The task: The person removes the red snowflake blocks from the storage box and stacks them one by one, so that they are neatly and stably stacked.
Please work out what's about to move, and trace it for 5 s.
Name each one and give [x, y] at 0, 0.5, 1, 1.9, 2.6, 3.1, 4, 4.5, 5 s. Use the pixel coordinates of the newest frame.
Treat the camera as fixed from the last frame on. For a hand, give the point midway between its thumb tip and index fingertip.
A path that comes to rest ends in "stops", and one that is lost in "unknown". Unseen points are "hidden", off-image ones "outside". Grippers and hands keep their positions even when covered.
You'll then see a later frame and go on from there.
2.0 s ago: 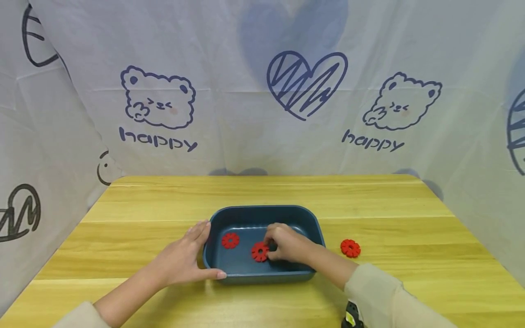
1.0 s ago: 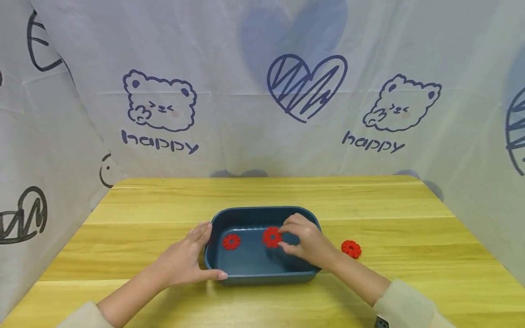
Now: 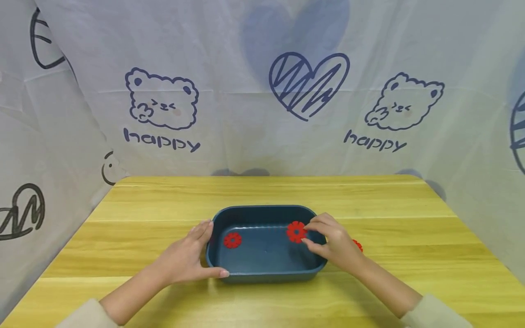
red snowflake block: [297, 231] [304, 230] [314, 228] [336, 231] [350, 244] stops
right hand: [300, 234] [306, 230] [316, 230] [338, 232] [352, 244] [352, 246] [352, 247] [352, 246] [354, 222]

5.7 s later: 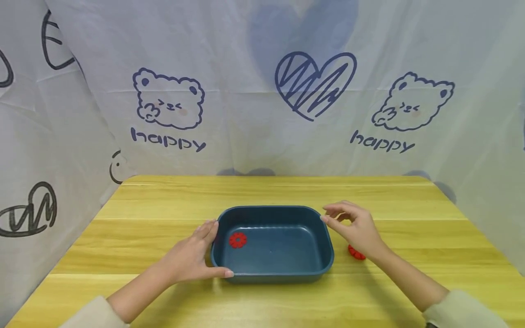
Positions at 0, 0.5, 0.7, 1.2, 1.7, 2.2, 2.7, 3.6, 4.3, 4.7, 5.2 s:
red snowflake block: [238, 241] [238, 241] [238, 241] [238, 241] [238, 241] [238, 241] [239, 239] [242, 242] [257, 239] [263, 236] [268, 229]
right hand: [319, 211] [296, 205] [286, 205] [265, 210] [248, 218] [244, 231] [244, 236] [246, 237] [261, 235] [266, 233] [271, 229]

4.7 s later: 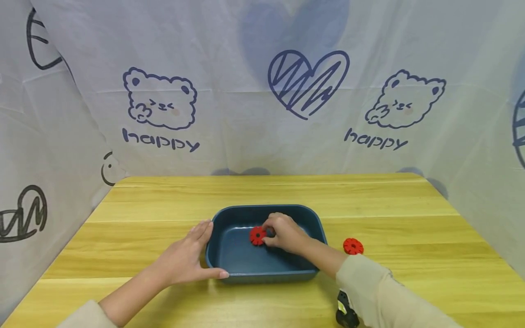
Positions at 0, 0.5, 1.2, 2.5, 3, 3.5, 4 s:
red snowflake block: [258, 236] [262, 229] [280, 227] [333, 231] [349, 237] [354, 243] [353, 244]
right hand: [261, 232] [266, 228] [284, 228] [333, 231] [351, 239] [354, 245] [355, 246]

